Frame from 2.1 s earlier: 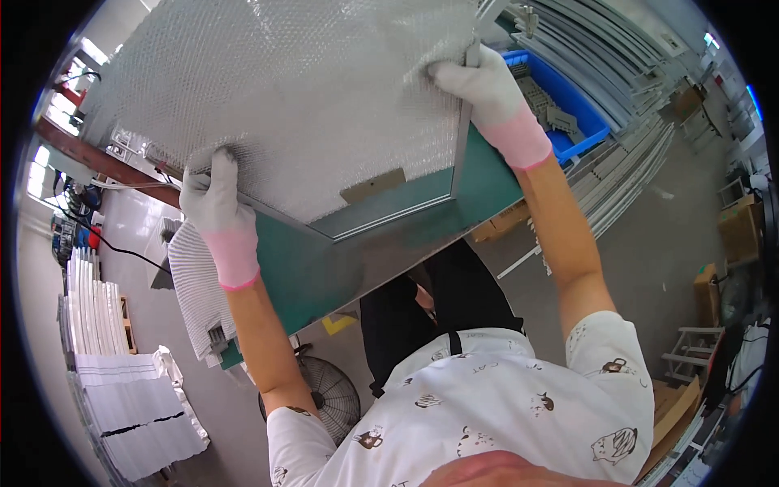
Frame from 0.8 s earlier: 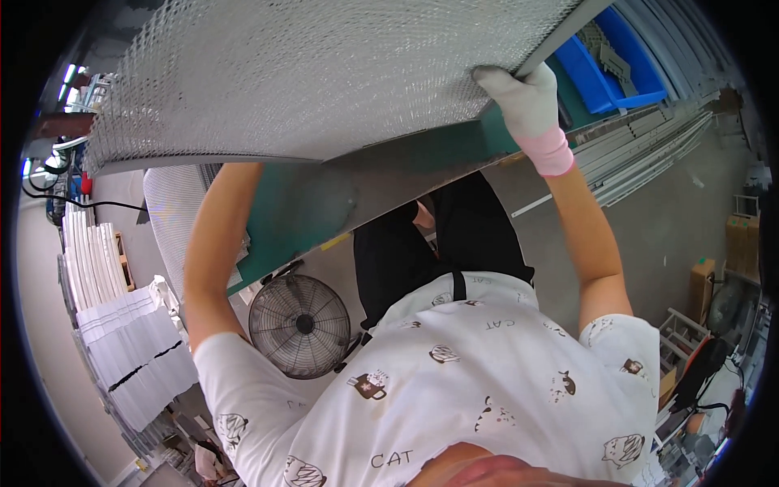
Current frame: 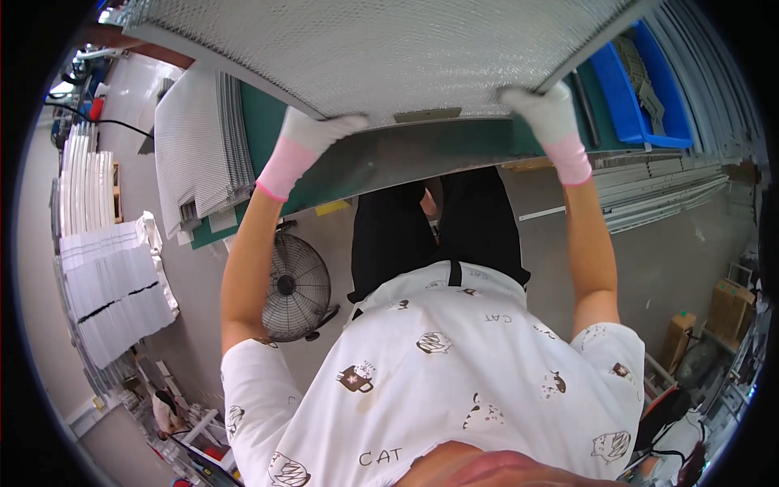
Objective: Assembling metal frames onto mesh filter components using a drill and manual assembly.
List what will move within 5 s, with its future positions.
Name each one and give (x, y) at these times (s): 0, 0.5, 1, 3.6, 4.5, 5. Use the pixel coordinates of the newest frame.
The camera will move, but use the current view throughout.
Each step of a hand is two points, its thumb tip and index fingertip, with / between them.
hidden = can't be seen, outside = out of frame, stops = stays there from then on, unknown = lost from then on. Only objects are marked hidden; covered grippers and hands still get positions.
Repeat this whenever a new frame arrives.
mesh filter panel with metal frame: (396, 51) (419, 56) (410, 49) (451, 178) (426, 73) (400, 32)
left hand: (357, 116)/(346, 96) (370, 134)/(364, 113) (368, 130)/(364, 114) (318, 143)/(310, 132) (362, 126)/(344, 93) (201, 43)/(204, 34)
right hand: (500, 95)/(498, 76) (492, 120)/(495, 106) (486, 112)/(509, 101) (610, 137)/(612, 138) (658, 94)/(647, 75) (640, 2)/outside

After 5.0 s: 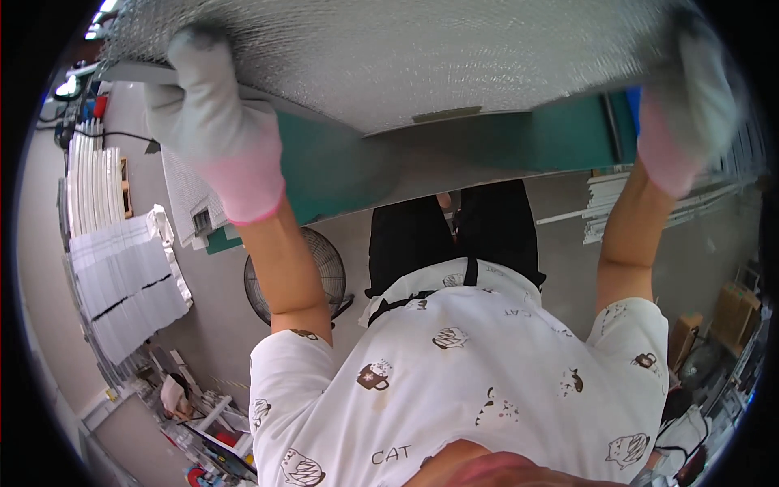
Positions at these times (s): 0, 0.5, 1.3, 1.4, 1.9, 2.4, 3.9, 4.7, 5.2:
mesh filter panel with metal frame: (438, 55) (473, 239) (444, 47) (459, 23) (446, 4) (453, 57) (460, 25) (498, 75) (486, 15)
left hand: (196, 62)/(198, 51) (288, 269)/(283, 242) (260, 50)/(273, 43) outside outside (171, 58)/(146, 28) (121, 101)/(126, 73) (188, 94)/(190, 74) outside

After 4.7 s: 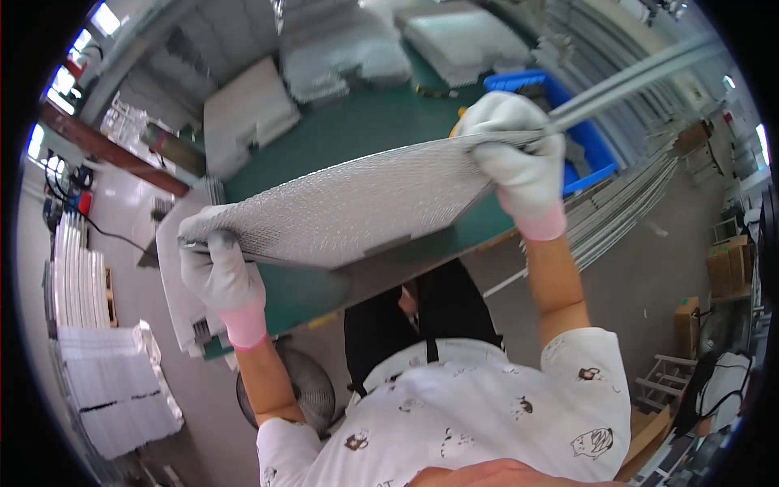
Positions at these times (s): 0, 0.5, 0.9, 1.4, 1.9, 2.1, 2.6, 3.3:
mesh filter panel with metal frame: (365, 205) (362, 168) (355, 176) (338, 192) (327, 201) (340, 198) (328, 213) (275, 207)
left hand: (214, 224)/(211, 211) (224, 146)/(234, 140) (202, 149)/(168, 131) (204, 173)/(171, 162) (186, 189)/(183, 173) (185, 187)/(183, 168) (218, 165)/(211, 137) (403, 175)/(365, 161)
right hand: (466, 153)/(477, 142) outside (466, 71)/(427, 50) (375, 107)/(349, 89) (298, 137)/(261, 126) (332, 127)/(301, 104) (355, 143)/(338, 119) (463, 170)/(466, 152)

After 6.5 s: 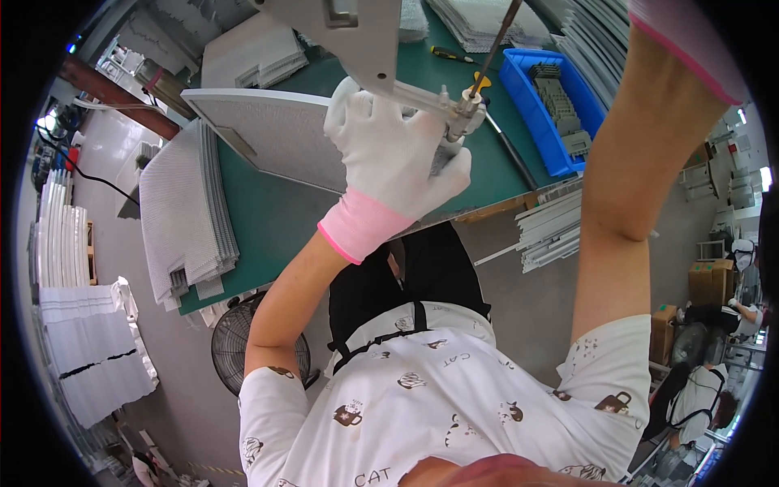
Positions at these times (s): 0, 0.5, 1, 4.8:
mesh filter panel with metal frame: (298, 136) (330, 96) (291, 131) (435, 234)
drill with grey screw feeder: (371, 43) (345, 57) (357, 53) hidden
left hand: (449, 152)/(433, 142) (470, 146)/(455, 113) (440, 155)/(435, 128) (419, 236)/(414, 214)
right hand: (555, 128)/(555, 108) (673, 44)/(669, 39) (535, 14)/(526, 12) unknown

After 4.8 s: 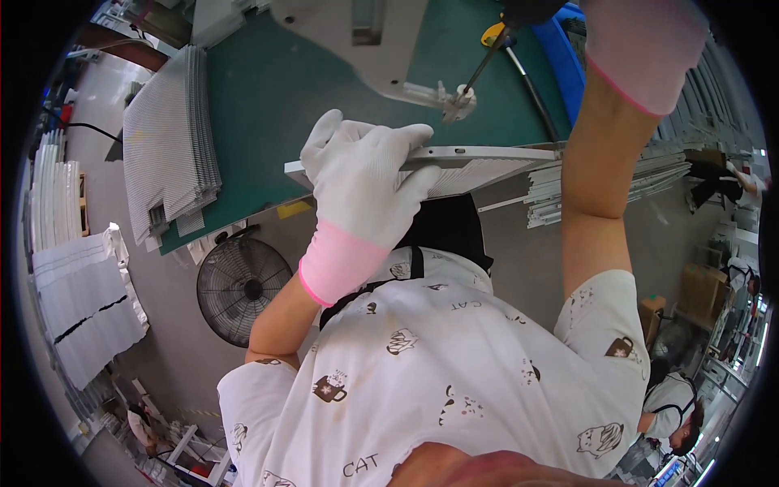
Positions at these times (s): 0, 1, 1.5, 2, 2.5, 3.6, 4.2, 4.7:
mesh filter panel with metal frame: (444, 168) (415, 179) (424, 177) (363, 29) (357, 95) outside hidden hidden
black-handled mallet: (528, 85) (528, 85) (528, 85) (528, 85) (498, 119) hidden (541, 74) (541, 74)
drill with grey screw feeder: hidden (204, 108) (196, 157) hidden hidden hidden hidden hidden
left hand: (425, 167)/(423, 141) (414, 173)/(409, 159) (411, 180)/(405, 162) (294, 102)/(295, 73) (317, 175)/(302, 154) (326, 137)/(293, 80) (155, 222)/(146, 201) (145, 220)/(120, 205)

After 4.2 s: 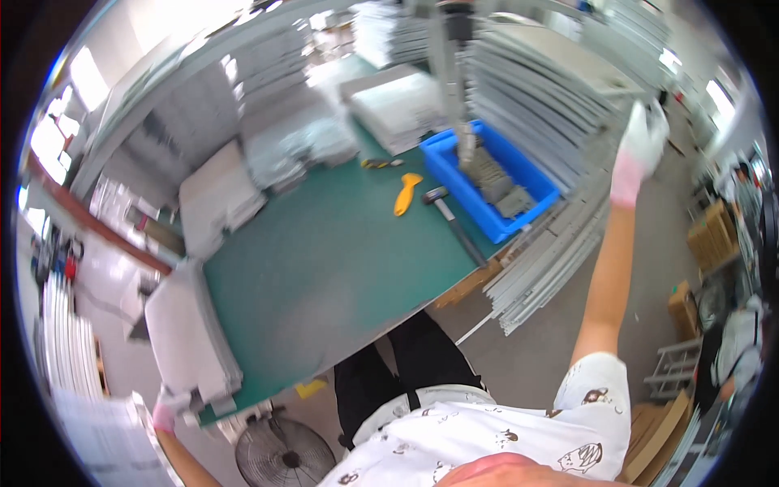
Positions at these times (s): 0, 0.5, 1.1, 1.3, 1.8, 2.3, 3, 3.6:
notched silver mesh sheet: (185, 335) (185, 335) (172, 332) (167, 331) (164, 334) (159, 337) (214, 317) (300, 277)
notched grey mesh sheet: (215, 195) (215, 195) (215, 195) (215, 195) (217, 193) (218, 191) (209, 182) (240, 242)
left hand: (188, 394)/(176, 376) (180, 391)/(154, 375) (181, 399)/(147, 380) (170, 395)/(140, 376) (164, 391)/(141, 380) (157, 397)/(146, 390) (243, 403)/(231, 383) (209, 325)/(231, 309)
right hand: (641, 103)/(649, 100) (439, 196)/(435, 192) (248, 193)/(255, 189) (249, 186)/(251, 184) (251, 188)/(256, 185) (251, 186)/(257, 180) (215, 147)/(221, 147) (293, 193)/(283, 153)

